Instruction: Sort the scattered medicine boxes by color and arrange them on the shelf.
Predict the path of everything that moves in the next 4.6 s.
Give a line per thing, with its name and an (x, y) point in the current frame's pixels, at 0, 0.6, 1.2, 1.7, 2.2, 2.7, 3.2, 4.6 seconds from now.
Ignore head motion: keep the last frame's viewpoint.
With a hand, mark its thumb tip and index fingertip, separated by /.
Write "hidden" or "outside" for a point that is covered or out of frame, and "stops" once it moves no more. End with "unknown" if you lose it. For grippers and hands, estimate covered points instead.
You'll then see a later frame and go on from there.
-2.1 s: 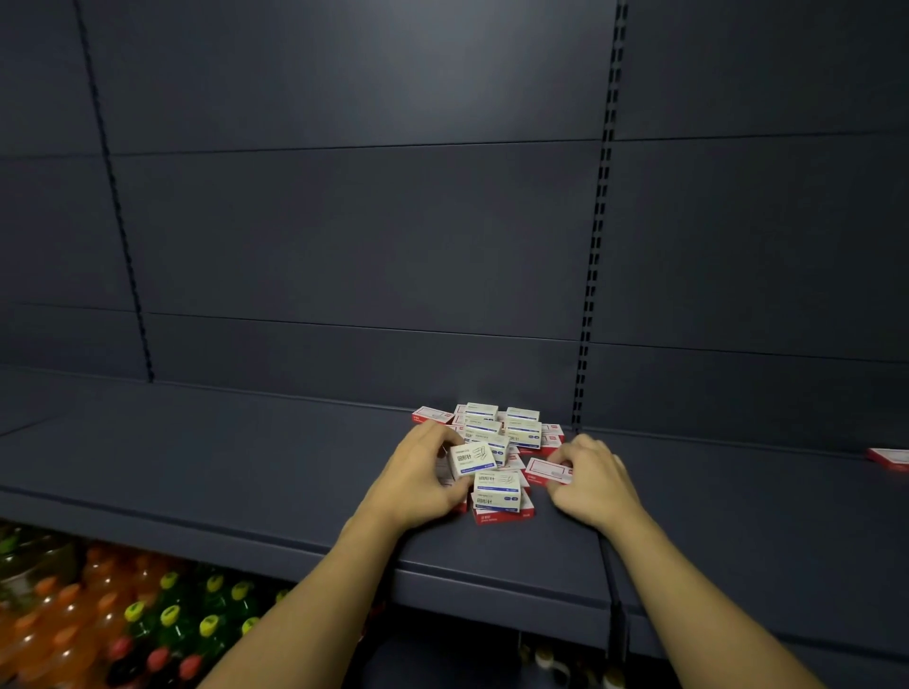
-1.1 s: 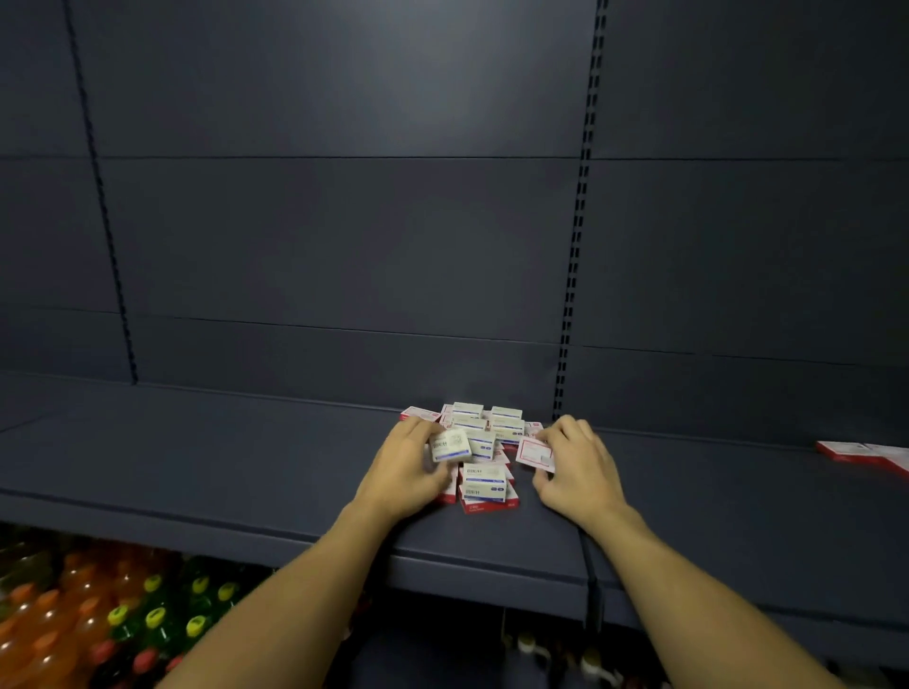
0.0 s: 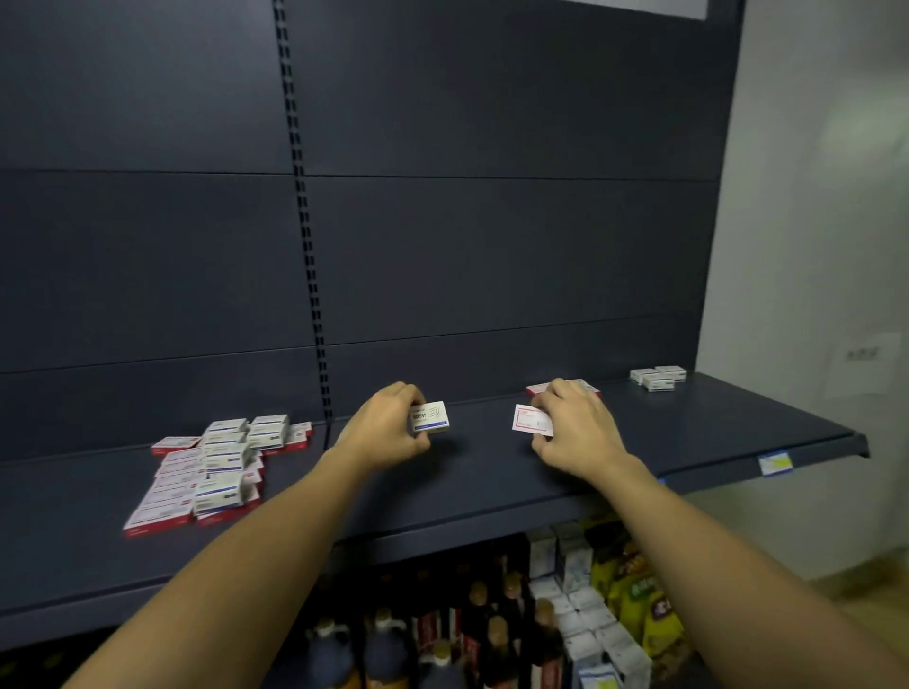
white and blue box: (429, 416) (526, 408) (553, 378) (535, 368) (505, 377) (505, 379) (555, 366) (688, 374)
red and white box: (533, 420) (633, 418) (634, 380) (603, 368) (549, 390) (548, 395) stops
left hand: (423, 435)/(421, 411) (524, 425)/(516, 403) (552, 391)/(545, 375) (536, 380)/(528, 364) (508, 390)/(499, 373) (509, 390)/(499, 373) (556, 377)/(549, 361) (694, 378)/(677, 363)
right hand: (538, 437)/(536, 411) (639, 431)/(630, 404) (639, 388)/(629, 370) (606, 375)/(599, 358) (555, 394)/(542, 384) (553, 396)/(543, 381) (614, 368)/(611, 352) (711, 345)/(701, 335)

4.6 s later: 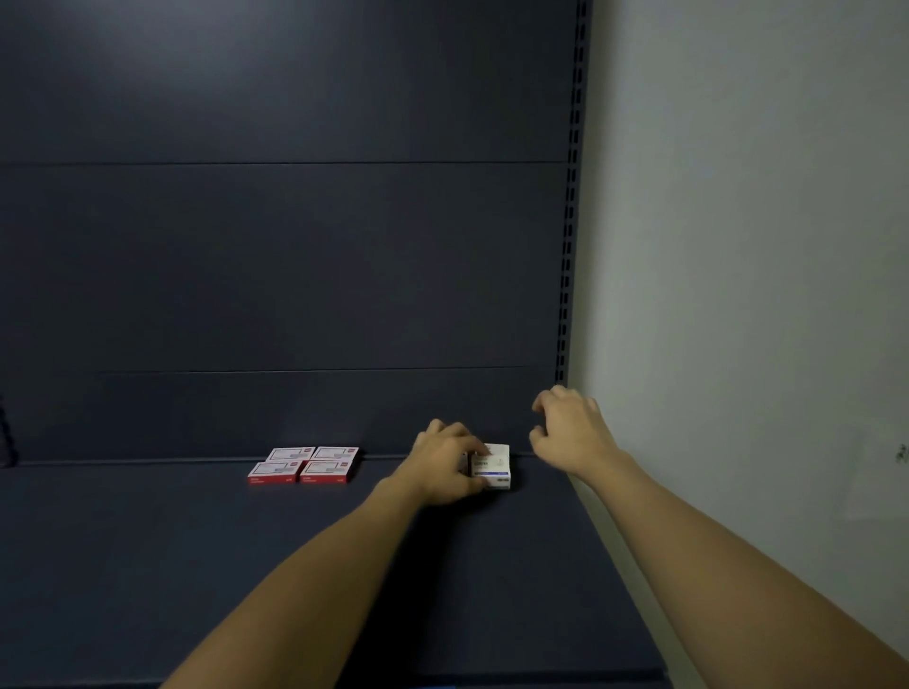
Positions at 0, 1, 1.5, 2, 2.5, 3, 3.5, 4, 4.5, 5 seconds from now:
left hand: (490, 478)/(487, 446) (335, 445)/(325, 421) (66, 491)/(57, 477) outside outside outside outside outside outside outside
right hand: (536, 425)/(535, 406) (438, 437)/(446, 409) (223, 480)/(247, 450) outside outside outside outside outside outside outside

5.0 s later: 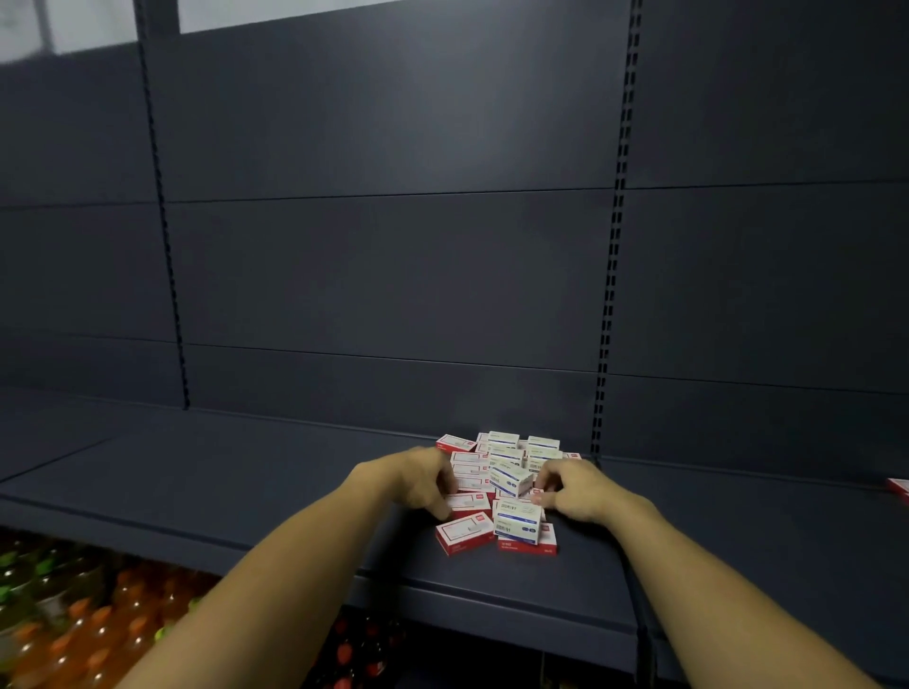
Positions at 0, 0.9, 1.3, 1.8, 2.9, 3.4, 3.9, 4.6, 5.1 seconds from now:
red and white box: (466, 503) (447, 500) (441, 463) (524, 450) outside outside outside outside outside
red and white box: (534, 497) (543, 502) (578, 487) (642, 486) outside outside outside outside outside
left hand: (446, 513)/(454, 490) (430, 513)/(436, 494) (423, 483)/(427, 462) (514, 469)/(513, 441) (888, 537)/(872, 503) outside outside outside outside
right hand: (531, 500)/(538, 493) (559, 520)/(565, 505) (589, 503)/(591, 485) (656, 507)/(646, 485) outside outside outside outside outside

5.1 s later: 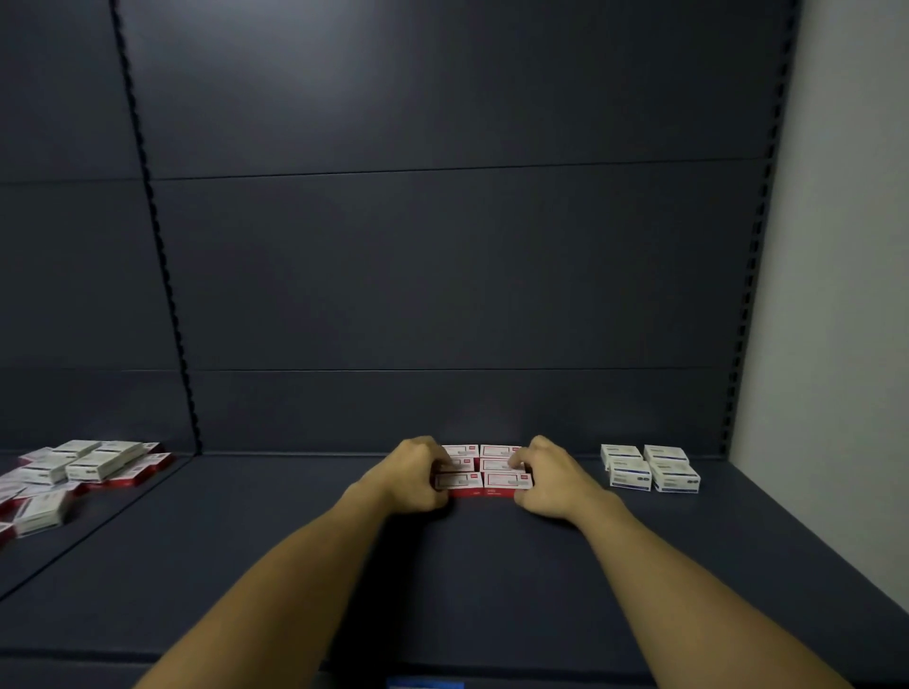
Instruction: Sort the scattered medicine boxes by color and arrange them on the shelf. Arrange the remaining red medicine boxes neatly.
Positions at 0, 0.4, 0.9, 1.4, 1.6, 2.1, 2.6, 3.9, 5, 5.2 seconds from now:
left hand: (447, 490)/(450, 463) (450, 492)/(438, 451) (457, 492)/(447, 445) (336, 477)/(329, 461) (250, 499)/(242, 495) outside outside outside outside/(2, 472) outside/(8, 469)
right hand: (515, 491)/(509, 458) (508, 492)/(509, 446) (515, 491)/(520, 451) (451, 455)/(453, 434) (378, 473)/(383, 453) (164, 509)/(188, 492) outside/(15, 536) outside outside outside

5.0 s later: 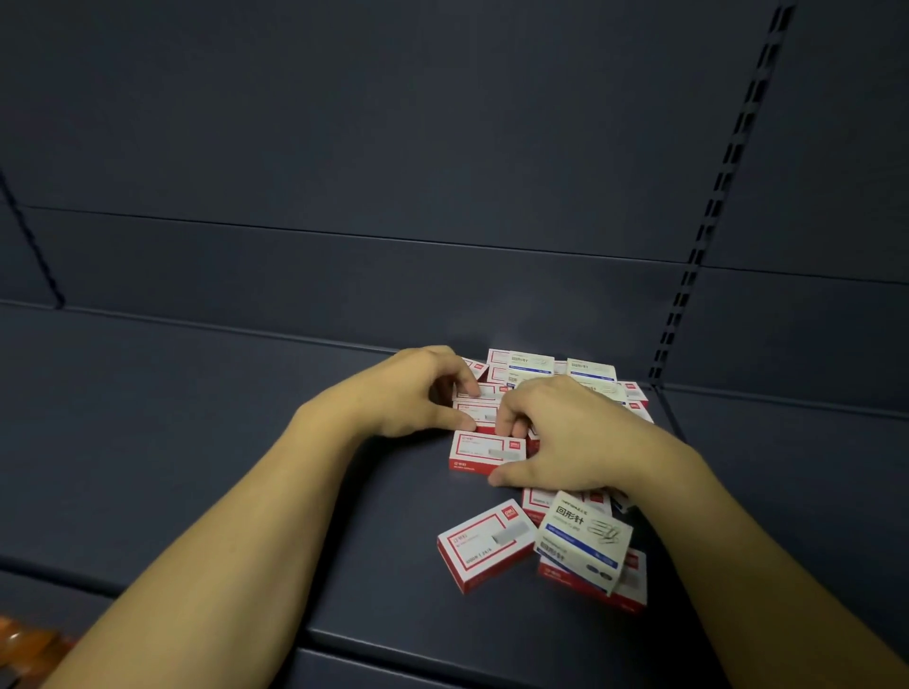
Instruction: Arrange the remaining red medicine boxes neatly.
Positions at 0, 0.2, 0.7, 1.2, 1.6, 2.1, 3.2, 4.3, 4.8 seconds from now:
red and white box: (477, 413) (479, 412) (458, 421) (454, 405) (538, 376) (773, 438) outside outside outside
red and white box: (487, 453) (491, 454) (507, 421) (525, 382) (657, 422) outside outside outside outside
left hand: (471, 424)/(479, 394) (468, 423)/(482, 391) (456, 439)/(453, 424) (438, 432)/(452, 391) (520, 409)/(541, 355) (751, 480)/(758, 422) outside outside outside
right hand: (480, 477)/(494, 437) (486, 474)/(498, 439) (510, 446)/(509, 400) (525, 411)/(532, 374) (656, 453)/(670, 411) outside outside outside outside

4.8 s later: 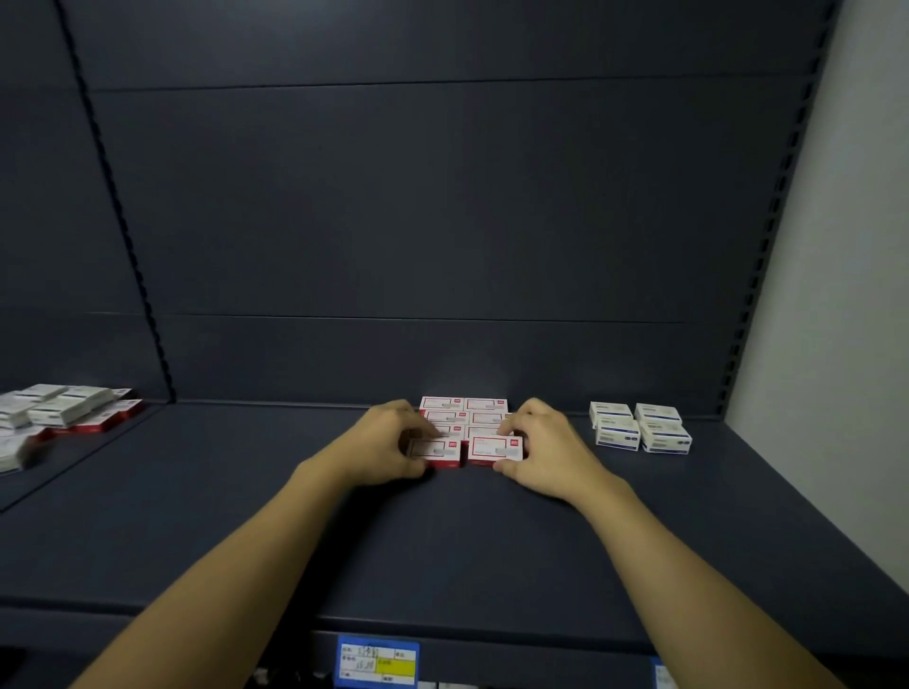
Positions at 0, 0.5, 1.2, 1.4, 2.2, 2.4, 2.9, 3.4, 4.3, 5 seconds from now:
left hand: (425, 462)/(438, 426) (428, 463)/(426, 425) (427, 463)/(423, 415) (426, 463)/(423, 415) (258, 452)/(256, 432) (176, 461)/(171, 444) outside outside outside outside/(31, 383)
right hand: (493, 463)/(497, 429) (486, 463)/(496, 417) (478, 458)/(503, 402) (476, 456)/(503, 402) (368, 440)/(375, 415) (304, 446)/(319, 422) (74, 490)/(109, 469) outside (22, 386)/(40, 376) (24, 394)/(42, 373)

